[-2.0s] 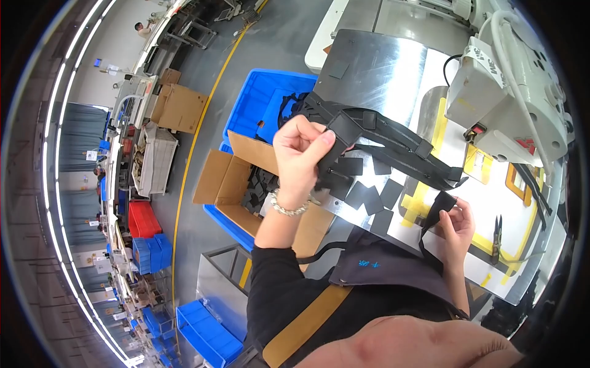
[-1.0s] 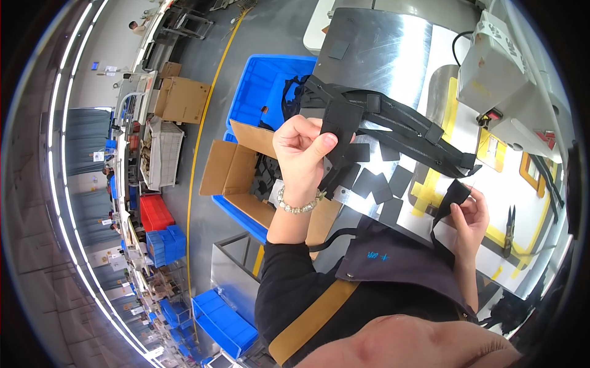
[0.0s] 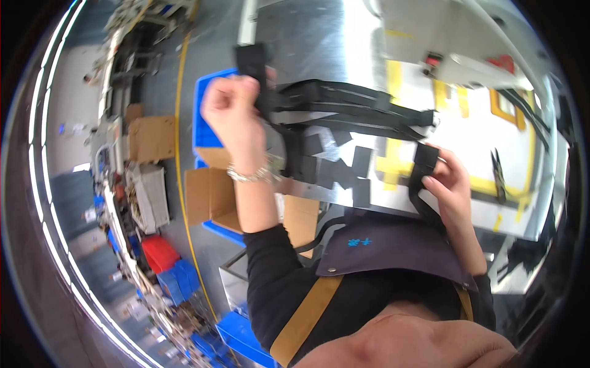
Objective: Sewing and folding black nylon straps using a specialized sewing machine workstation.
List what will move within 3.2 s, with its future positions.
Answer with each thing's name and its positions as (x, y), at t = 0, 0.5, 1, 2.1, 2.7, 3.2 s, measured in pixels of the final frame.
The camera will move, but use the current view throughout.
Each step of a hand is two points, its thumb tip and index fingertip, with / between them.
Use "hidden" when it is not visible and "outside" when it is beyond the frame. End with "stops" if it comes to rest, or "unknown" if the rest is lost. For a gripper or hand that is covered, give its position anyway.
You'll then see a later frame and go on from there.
black zipper strap with end tab: (267, 106) (293, 86) stops
black zipper strap with end tab: (417, 182) (420, 182) (424, 184) (426, 183) (435, 183) (433, 183)
left hand: (242, 75)/(242, 90) (391, 147)/(393, 134) (419, 171)/(417, 160) (419, 165)/(416, 161) (425, 159)/(420, 157) (423, 161)/(419, 158)
right hand: (421, 181)/(424, 143) (427, 178)/(428, 142) (430, 181)/(430, 145) (431, 182)/(437, 150) (445, 174)/(442, 148) (444, 168)/(439, 148)

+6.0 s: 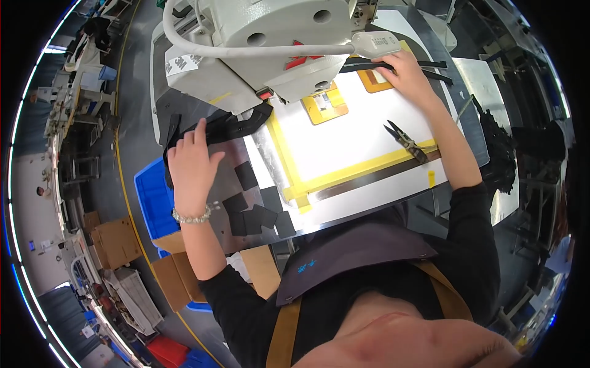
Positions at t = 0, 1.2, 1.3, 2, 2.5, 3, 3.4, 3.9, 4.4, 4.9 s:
split black zipper strap: (392, 65) (388, 89) (387, 88) (382, 93) (388, 90) stops
small black rectangular patch: (238, 224) (238, 224) (238, 224) (220, 229) (314, 201) (330, 206) (328, 197) (321, 185) (321, 182) (328, 173)
left hand: (217, 157)/(201, 121) (233, 203)/(237, 189) (229, 209)/(233, 194) (226, 231)/(223, 227) (321, 216)/(328, 210) (319, 213)/(326, 204) (333, 213)/(326, 199) (325, 192)/(309, 194) (324, 186)/(301, 178) (325, 180)/(300, 161)
right hand: (381, 68)/(381, 58) (390, 96)/(381, 89) (391, 96)/(381, 89) (391, 122)/(382, 110) (326, 201)/(324, 204) (332, 192)/(333, 194) (333, 187)/(335, 187) (328, 184)/(330, 180) (329, 197)/(324, 179) (334, 184)/(332, 173)

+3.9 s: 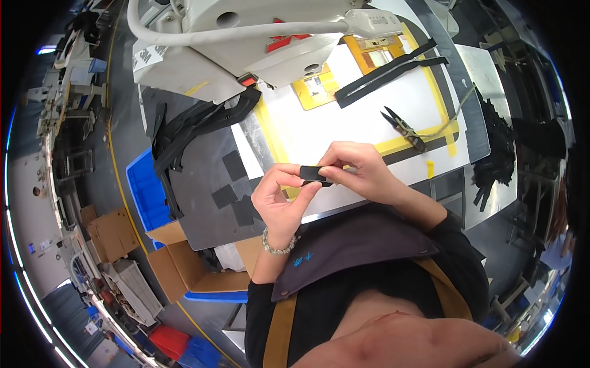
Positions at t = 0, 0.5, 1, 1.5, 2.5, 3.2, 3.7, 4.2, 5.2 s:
small black rectangular patch: (313, 175) (313, 172) (320, 163) (317, 159) (314, 153) (305, 144) (304, 141) (302, 141) (302, 137)
left hand: (318, 183)/(300, 185) (316, 177)/(291, 168) (317, 170)/(290, 150) (314, 165)/(283, 144) (305, 157)/(277, 142) (300, 149)/(291, 148) (296, 144)/(288, 147) (295, 144)/(282, 142) (298, 138)/(270, 128)
right hand: (321, 174)/(323, 169) (321, 189)/(316, 169) (326, 175)/(325, 162) (326, 167)/(321, 155) (322, 157)/(316, 147) (314, 151)/(306, 136) (313, 145)/(304, 134) (311, 146)/(303, 136) (312, 140)/(307, 134)

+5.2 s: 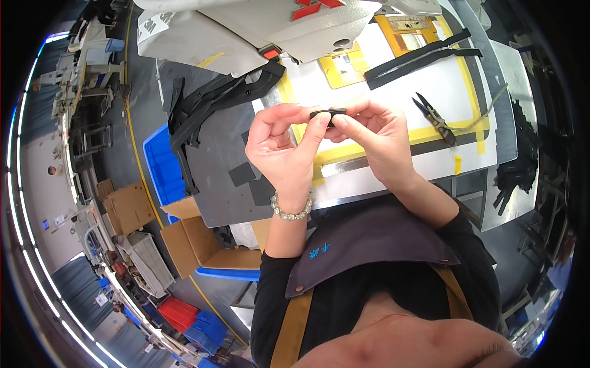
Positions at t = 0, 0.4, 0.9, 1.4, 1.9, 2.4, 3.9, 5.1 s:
small black rectangular patch: (327, 117) (334, 112) (333, 106) (334, 96) (324, 93) (322, 93) (319, 93) (310, 103)
left hand: (324, 118)/(294, 105) (323, 113)/(312, 103) (320, 111)/(326, 97) (321, 99)/(322, 84) (321, 99)/(309, 94) (318, 96)/(311, 89) (312, 97)/(305, 83) (302, 102)/(288, 102)
right hand: (338, 121)/(333, 114) (339, 120)/(333, 109) (338, 110)/(330, 100) (339, 102)/(331, 93) (339, 100)/(334, 90) (336, 98)/(331, 88) (329, 107)/(326, 91) (322, 109)/(314, 95)

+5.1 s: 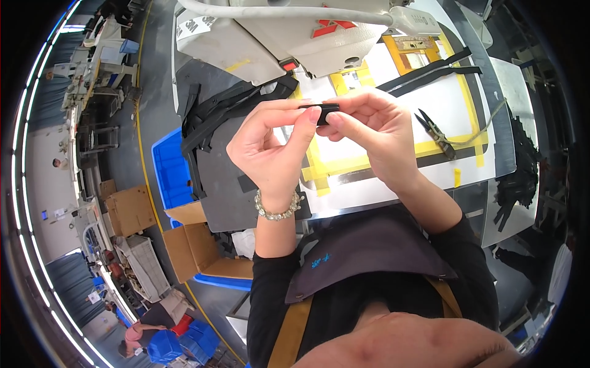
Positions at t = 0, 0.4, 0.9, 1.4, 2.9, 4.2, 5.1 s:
small black rectangular patch: (322, 112) (320, 110) (320, 110) (325, 108) (327, 146) (328, 127) (329, 132)
left hand: (314, 112)/(302, 111) (313, 107)/(301, 109) (317, 108)/(293, 103) (322, 111)/(288, 92) (315, 151)/(316, 120) (317, 130)/(309, 134) (316, 134)/(306, 140)
right hand: (333, 119)/(325, 105) (330, 116)/(322, 103) (333, 114)/(327, 103) (338, 116)/(331, 103) (344, 140)/(337, 137) (341, 136)/(334, 119) (342, 138)/(340, 127)

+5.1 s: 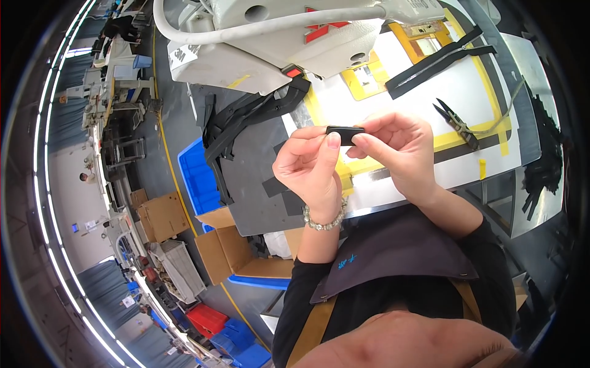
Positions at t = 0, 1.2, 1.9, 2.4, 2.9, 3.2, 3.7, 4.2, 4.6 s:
small black rectangular patch: (345, 135) (345, 141) (346, 151) (347, 167) (348, 167) (364, 140) (373, 121) (359, 86) (357, 80)
left hand: (331, 138)/(321, 146) (336, 141)/(325, 140) (347, 160)/(335, 145) (350, 172)/(341, 155) (348, 166)/(344, 158) (366, 152)/(352, 127) (369, 133)/(373, 107) (359, 100)/(353, 84) (353, 95)/(349, 86)
right hand: (358, 140)/(355, 128) (358, 143)/(357, 133) (354, 157)/(354, 148) (357, 165)/(353, 159) (360, 165)/(358, 158) (374, 147)/(374, 141) (380, 124)/(377, 114) (383, 95)/(372, 89) (384, 87)/(373, 80)

